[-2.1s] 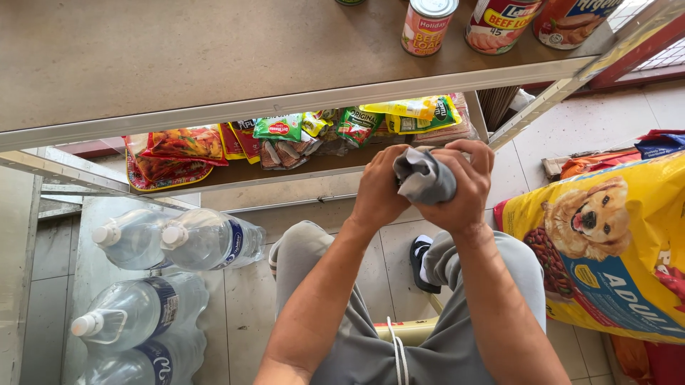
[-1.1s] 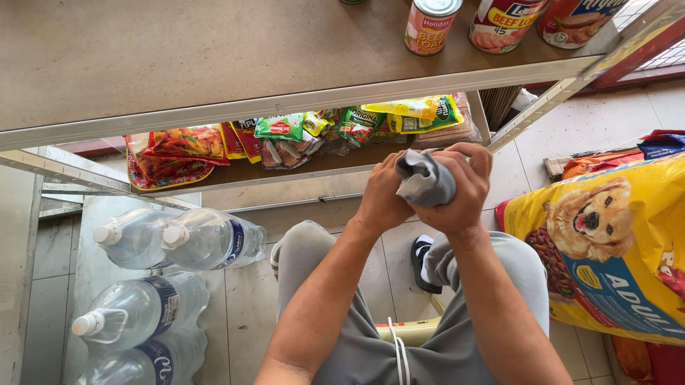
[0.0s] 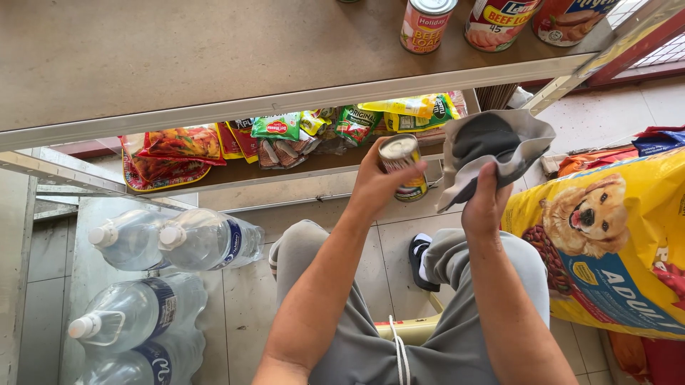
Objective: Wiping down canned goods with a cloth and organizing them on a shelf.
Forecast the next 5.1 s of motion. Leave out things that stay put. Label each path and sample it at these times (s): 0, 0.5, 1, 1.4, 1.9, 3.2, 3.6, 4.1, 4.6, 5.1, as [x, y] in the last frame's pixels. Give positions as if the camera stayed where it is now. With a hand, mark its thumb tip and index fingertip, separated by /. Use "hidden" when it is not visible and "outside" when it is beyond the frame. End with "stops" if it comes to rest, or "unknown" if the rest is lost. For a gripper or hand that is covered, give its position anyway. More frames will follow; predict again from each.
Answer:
gray cloth: [492, 152] [405, 187] [421, 168] [433, 163] [432, 163] [423, 169] [442, 172] [434, 173] [445, 173] [457, 161]
Young's Town sardine can: [404, 167] [386, 173] [396, 161] [393, 167] [392, 165] [390, 166] [397, 167] [412, 167] [407, 176] [408, 174]
left hand: [422, 165]/[407, 146] [378, 143]/[397, 150] [389, 140]/[406, 146] [379, 132]/[397, 149] [379, 132]/[397, 148] [379, 129]/[398, 150] [377, 133]/[400, 148] [397, 141]/[407, 156] [394, 147]/[415, 158] [399, 150]/[408, 158]
right hand: [481, 153]/[479, 155] [385, 227]/[409, 153] [394, 185]/[423, 163] [410, 180]/[436, 157] [407, 181]/[438, 152] [406, 190]/[427, 164] [419, 187]/[431, 179] [392, 218]/[421, 170] [407, 208]/[428, 162] [429, 168]/[465, 141]

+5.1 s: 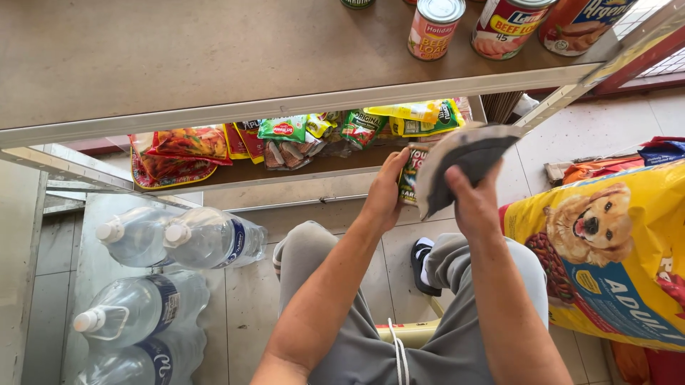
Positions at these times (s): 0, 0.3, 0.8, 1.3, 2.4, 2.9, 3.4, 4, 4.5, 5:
Young's Town sardine can: [413, 175] [419, 187] [419, 181] [419, 187] [424, 189] [427, 190] [424, 194] [426, 188] [421, 190] [421, 189]
left hand: [405, 152]/[414, 160] [417, 159]/[419, 164] [421, 167]/[424, 156] [412, 158]/[427, 159] [407, 159]/[431, 156] [423, 171]/[426, 161] [421, 167]/[431, 175] [426, 171]/[425, 160] [414, 165]/[426, 163] [413, 171]/[418, 159]
right hand: [434, 170]/[471, 144] [428, 165]/[455, 152] [416, 182]/[452, 159] [424, 168]/[458, 158] [433, 162]/[458, 164] [441, 161]/[457, 168] [429, 166]/[451, 163] [438, 162]/[454, 167] [427, 166]/[449, 172] [450, 156]/[459, 163]

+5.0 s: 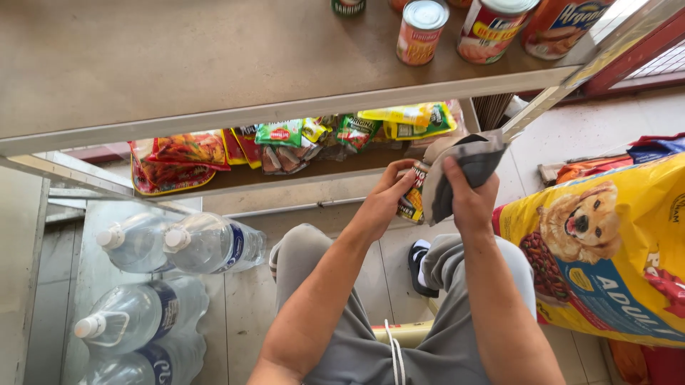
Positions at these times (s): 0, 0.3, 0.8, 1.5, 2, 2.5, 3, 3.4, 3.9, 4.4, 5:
gray cloth: [464, 166] [472, 170] [474, 173] [469, 170] [467, 172] [442, 177] [435, 173] [435, 166] [432, 160] [443, 150] [394, 121]
Young's Town sardine can: [414, 192] [415, 188] [345, 61] [337, 53] [342, 50] [324, 64] stops
green 555 sardine can: hidden hidden hidden hidden hidden outside outside outside hidden [403, 116] [365, 130]
left hand: [408, 175]/[413, 164] [403, 176]/[404, 154] [351, 56]/[322, 25] [355, 81]/[320, 46] [354, 77]/[317, 47] [342, 63]/[298, 30] outside outside unknown
right hand: [444, 160]/[453, 166] [472, 152]/[472, 161] [465, 153]/[467, 166] [450, 159]/[453, 169] [443, 161]/[449, 174] [439, 167]/[437, 169] [427, 168]/[430, 172] [424, 165]/[429, 161] [419, 159]/[425, 154] [447, 136]/[445, 134] [363, 167]/[382, 108]

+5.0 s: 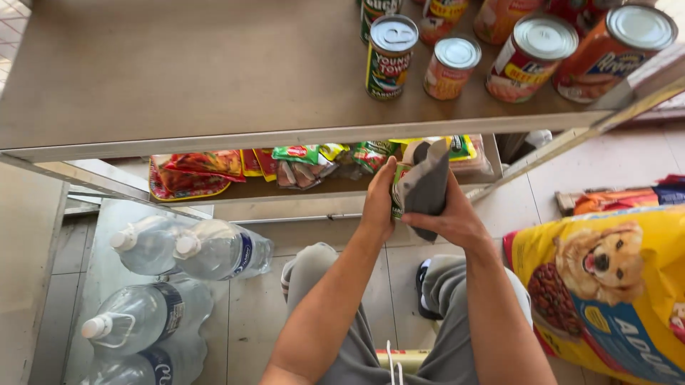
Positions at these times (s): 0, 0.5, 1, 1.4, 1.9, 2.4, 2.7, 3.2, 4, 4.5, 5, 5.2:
gray cloth: [426, 186] [408, 194] [406, 214] [439, 217] [437, 224] [437, 228] [413, 239] [421, 237] [449, 227] [450, 229] [446, 229] [428, 238]
green 555 sardine can: [400, 191] [391, 186] [390, 213] [409, 239] [407, 248] [403, 249] [393, 243] [401, 248] [412, 258] [412, 260] [413, 261] [409, 252]
left hand: [391, 158]/[404, 168] [379, 168]/[391, 180] [378, 192]/[399, 197] [389, 201]/[417, 212] [384, 210]/[414, 225] [383, 211]/[410, 229] [379, 207]/[406, 229] [397, 227]/[409, 227] [406, 229]/[410, 231] [406, 231]/[411, 239] stops
right hand: [396, 224]/[416, 174] [379, 228]/[413, 169] [377, 242]/[409, 198] [404, 223]/[431, 216] [405, 226]/[429, 226] [405, 230]/[426, 227] [384, 272]/[411, 221] [389, 280]/[417, 220] [413, 231]/[439, 232] [416, 231]/[441, 234] [416, 233]/[441, 233] [393, 272]/[426, 226]

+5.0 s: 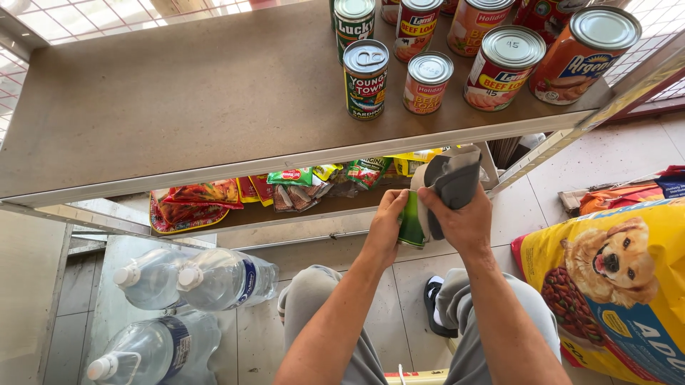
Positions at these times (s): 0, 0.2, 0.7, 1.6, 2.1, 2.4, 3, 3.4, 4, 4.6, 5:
gray cloth: [448, 184] [429, 196] [426, 202] [434, 199] [433, 201] [446, 193] [448, 188] [432, 199] [444, 185] [441, 179] [445, 175]
right hand: [415, 192]/[443, 188] [393, 238]/[426, 181] [399, 246]/[423, 185] [399, 233]/[427, 192] [396, 237]/[424, 194] [406, 207]/[435, 200] [410, 200]/[442, 189] [399, 224]/[430, 193] [411, 195]/[440, 184] [406, 197]/[434, 182] [410, 190]/[441, 173]

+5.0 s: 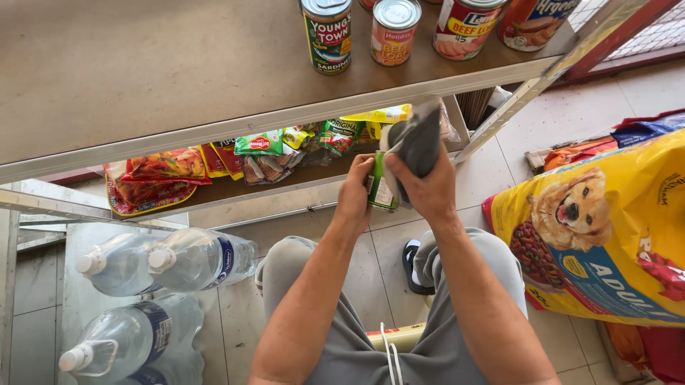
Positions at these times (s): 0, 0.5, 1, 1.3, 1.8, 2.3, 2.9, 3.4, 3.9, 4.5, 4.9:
gray cloth: [414, 144] [420, 147] [417, 144] [395, 161] [396, 161] [405, 161] [431, 142] [430, 141] [429, 142] [426, 144] [412, 161]
green 555 sardine can: [382, 182] [388, 184] [388, 188] [375, 175] [374, 182] [381, 175] [399, 187] [399, 191] [399, 194] [399, 193] [390, 185]
left hand: [369, 159]/[378, 158] [378, 155]/[388, 163] [369, 156]/[393, 165] [365, 151]/[389, 159] [360, 154]/[383, 163] [359, 150]/[391, 159] [383, 163]/[404, 159] [390, 161]/[405, 166] [391, 164]/[403, 170] [388, 160]/[398, 170] [385, 158]/[395, 165]
right hand: [380, 162]/[411, 143] [386, 155]/[417, 150] [382, 162]/[413, 151] [366, 196]/[398, 146] [364, 193]/[399, 146] [371, 190]/[408, 144] [387, 168]/[422, 144] [392, 166]/[420, 151] [392, 167]/[420, 151] [394, 164]/[418, 153] [384, 202]/[408, 150]

